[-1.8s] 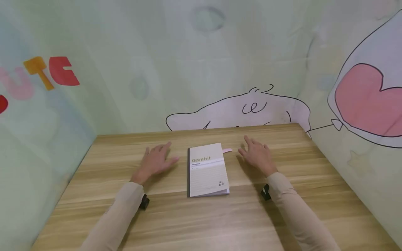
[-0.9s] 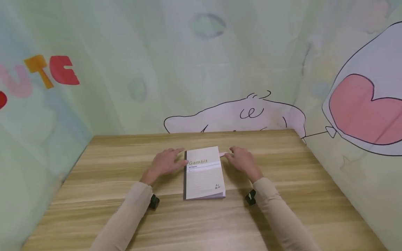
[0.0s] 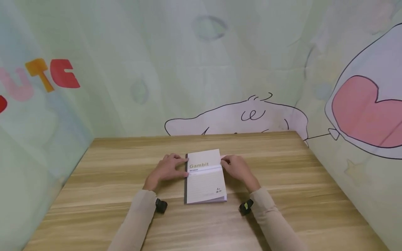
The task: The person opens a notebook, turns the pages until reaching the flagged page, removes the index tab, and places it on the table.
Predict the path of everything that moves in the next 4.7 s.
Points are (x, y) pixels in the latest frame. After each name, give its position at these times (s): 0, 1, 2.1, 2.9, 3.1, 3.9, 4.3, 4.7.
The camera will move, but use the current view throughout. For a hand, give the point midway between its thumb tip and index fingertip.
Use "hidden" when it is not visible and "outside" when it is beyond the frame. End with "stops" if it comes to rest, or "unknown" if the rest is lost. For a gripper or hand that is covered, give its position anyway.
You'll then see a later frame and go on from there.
white Gambit notebook: (205, 176) (204, 177) (203, 179) (189, 177) (188, 177) (185, 177) (186, 177) (192, 178)
left hand: (182, 165) (183, 161) (179, 145) (155, 147) (153, 150) (144, 161) (145, 165) (151, 169)
right hand: (213, 160) (209, 157) (188, 164) (178, 180) (179, 184) (198, 175) (208, 169) (212, 164)

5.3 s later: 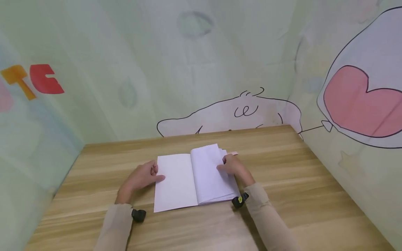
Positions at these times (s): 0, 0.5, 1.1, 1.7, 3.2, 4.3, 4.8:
right hand: (213, 166) (214, 162) (210, 156) (203, 157) (187, 157) (171, 174) (170, 185)

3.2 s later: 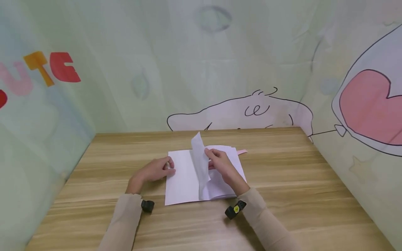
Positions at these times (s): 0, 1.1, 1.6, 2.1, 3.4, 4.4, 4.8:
right hand: (197, 153) (181, 168) (179, 179) (194, 166) (225, 162) (224, 164) (219, 160)

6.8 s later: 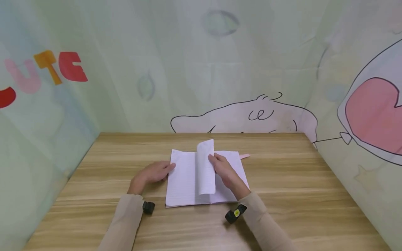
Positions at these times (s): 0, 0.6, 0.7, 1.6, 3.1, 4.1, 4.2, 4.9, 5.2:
left hand: (165, 169) (169, 156) (172, 156) (176, 164) (172, 166) stops
right hand: (200, 156) (189, 166) (188, 166) (180, 174) (218, 160) (223, 163) (223, 163) (228, 160) (227, 163)

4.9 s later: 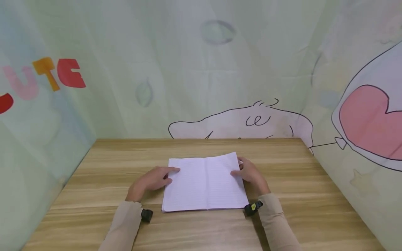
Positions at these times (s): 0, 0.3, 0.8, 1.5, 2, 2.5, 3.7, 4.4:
right hand: (226, 165) (225, 168) (225, 169) (222, 165) (218, 161) (211, 158) (187, 173) (185, 178)

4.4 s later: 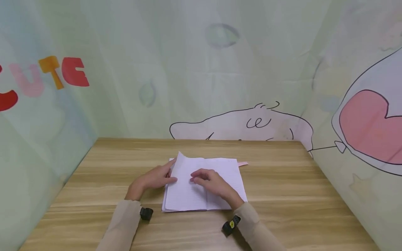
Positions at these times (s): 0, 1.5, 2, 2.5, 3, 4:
left hand: (170, 167) (169, 177) stops
right hand: (186, 178) (225, 166) (226, 169) stops

